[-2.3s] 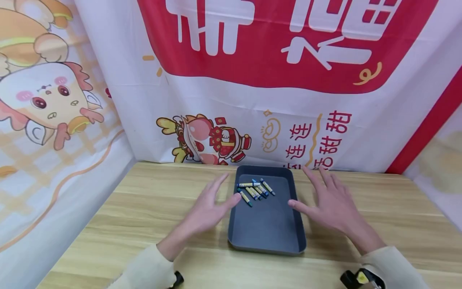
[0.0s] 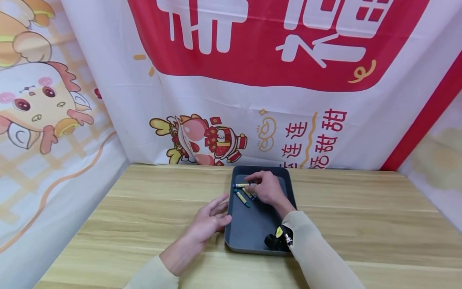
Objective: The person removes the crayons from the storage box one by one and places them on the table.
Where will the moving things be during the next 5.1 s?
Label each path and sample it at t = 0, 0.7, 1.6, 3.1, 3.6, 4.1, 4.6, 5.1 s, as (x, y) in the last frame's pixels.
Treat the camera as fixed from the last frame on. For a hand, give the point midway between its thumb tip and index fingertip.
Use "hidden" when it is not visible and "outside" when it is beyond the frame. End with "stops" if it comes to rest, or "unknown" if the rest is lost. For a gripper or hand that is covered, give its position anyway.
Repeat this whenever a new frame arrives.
pale-tipped crayon with yellow wrapper: (244, 185) (246, 184) (270, 168) (310, 185) (312, 188) stops
right hand: (242, 183) (242, 182) (267, 167) (307, 185) stops

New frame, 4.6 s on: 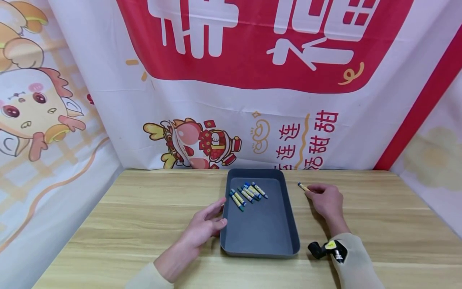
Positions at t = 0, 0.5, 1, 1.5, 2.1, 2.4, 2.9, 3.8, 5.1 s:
gray-blue crayon with yellow wrapper: (260, 190) (260, 190) (260, 190) (260, 190) (260, 190) (260, 190) (258, 188) (257, 187) (264, 176)
right hand: (303, 189) (303, 187) (299, 180) (280, 170) (256, 171) (255, 178) (254, 185) (253, 186) (260, 175)

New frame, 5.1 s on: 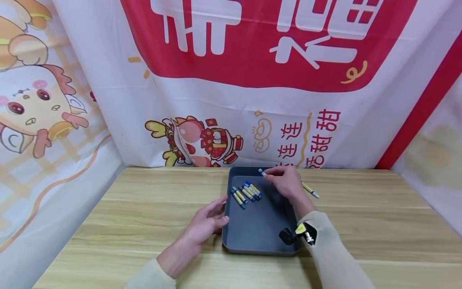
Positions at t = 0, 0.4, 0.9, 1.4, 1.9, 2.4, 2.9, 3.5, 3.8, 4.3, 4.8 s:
gray-blue crayon with yellow wrapper: (266, 175) (277, 171) (296, 173) (309, 180) (312, 186) stops
right hand: (261, 173) (273, 168) (291, 170) (303, 176) (306, 181) (307, 183) (307, 183) (306, 183) (306, 182) (306, 177) (292, 164)

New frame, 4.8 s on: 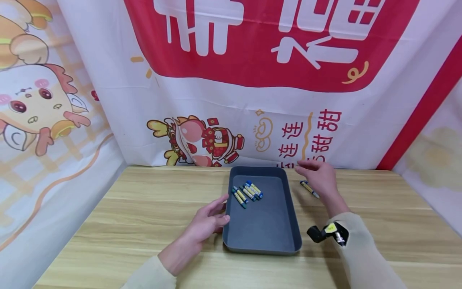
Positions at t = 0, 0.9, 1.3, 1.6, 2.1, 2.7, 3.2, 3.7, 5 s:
deep blue crayon with yellow wrapper: (254, 189) (254, 189) (254, 189) (254, 189) (254, 188) (255, 188) (254, 180) (255, 176) (286, 168)
right hand: (293, 164) (253, 169) (252, 175) (252, 181) (251, 185) (251, 185) (250, 178) (251, 174) (282, 166)

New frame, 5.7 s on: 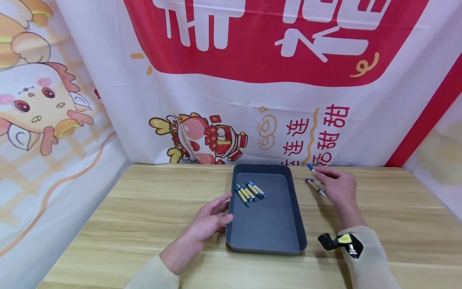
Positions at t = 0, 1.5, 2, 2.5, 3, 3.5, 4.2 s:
deep blue crayon with yellow wrapper: (315, 171) (321, 184) stops
right hand: (310, 169) (318, 182) (318, 182) (319, 177) (314, 172) (305, 170) (293, 169)

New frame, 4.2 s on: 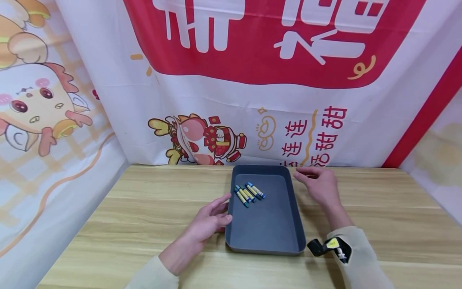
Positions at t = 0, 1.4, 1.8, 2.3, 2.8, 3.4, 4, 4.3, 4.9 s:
sky blue crayon with yellow wrapper: (256, 190) (256, 190) (256, 190) (256, 190) (256, 189) (256, 180) (257, 177) (258, 176) (261, 173)
right hand: (292, 170) (254, 168) (253, 176) (252, 184) (251, 187) (252, 180) (254, 176) (254, 176) (258, 172)

